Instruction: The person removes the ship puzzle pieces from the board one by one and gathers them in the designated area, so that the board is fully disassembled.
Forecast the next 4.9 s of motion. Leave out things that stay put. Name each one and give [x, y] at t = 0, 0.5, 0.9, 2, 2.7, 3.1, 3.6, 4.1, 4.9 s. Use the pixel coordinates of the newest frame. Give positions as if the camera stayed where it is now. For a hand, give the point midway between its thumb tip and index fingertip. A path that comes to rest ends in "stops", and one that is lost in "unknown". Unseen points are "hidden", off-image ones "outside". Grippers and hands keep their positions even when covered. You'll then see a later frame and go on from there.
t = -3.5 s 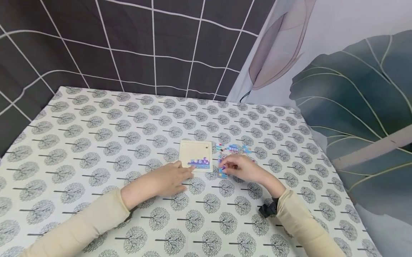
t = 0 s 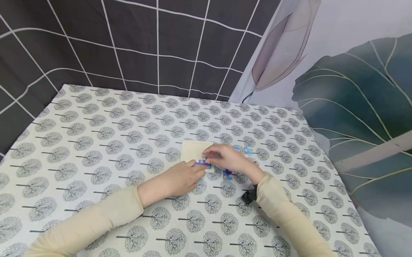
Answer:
blue ship hull puzzle piece: [198, 162] [197, 162] [197, 162] [198, 162] [203, 160] [214, 157] [228, 158] [238, 162] [241, 171]
left hand: [205, 179] [204, 180] [204, 180] [200, 180] [196, 179] [199, 179] stops
right hand: [207, 158] [196, 158] [197, 162] [200, 164] [204, 158] [217, 154] [232, 158] [242, 163] [246, 171]

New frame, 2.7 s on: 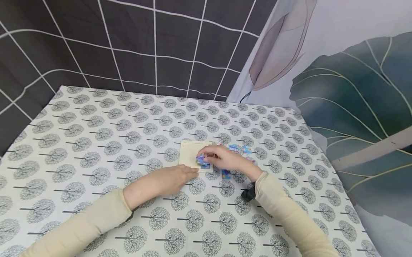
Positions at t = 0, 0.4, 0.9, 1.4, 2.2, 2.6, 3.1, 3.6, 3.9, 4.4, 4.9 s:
blue ship hull puzzle piece: [201, 160] [212, 157] [226, 157] [236, 162] [239, 170] [239, 174] stops
right hand: [203, 158] [215, 154] [230, 157] [240, 162] [245, 171] [244, 176] [243, 176] [243, 174] [244, 172] [240, 168] [227, 160]

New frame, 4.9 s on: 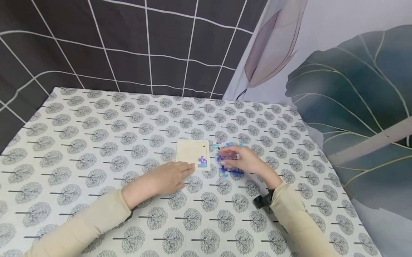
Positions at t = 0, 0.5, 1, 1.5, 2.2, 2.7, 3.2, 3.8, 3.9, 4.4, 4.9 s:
purple and blue dotted puzzle piece: [202, 162] [202, 162] [202, 162] [201, 162] [202, 161] [203, 161] [211, 160] [223, 162] [225, 163] [235, 162] [245, 166]
right hand: [223, 158] [210, 156] [202, 160] [204, 163] [202, 164] [204, 161] [211, 160] [222, 164] [225, 164] [237, 164] [246, 167]

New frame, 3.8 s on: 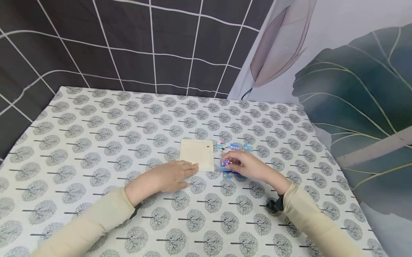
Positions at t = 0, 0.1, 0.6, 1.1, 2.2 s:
purple and blue dotted puzzle piece: [227, 163] [229, 164] [240, 163] [250, 167] [256, 173]
right hand: [226, 165] [229, 165] [242, 165] [251, 168] [258, 176]

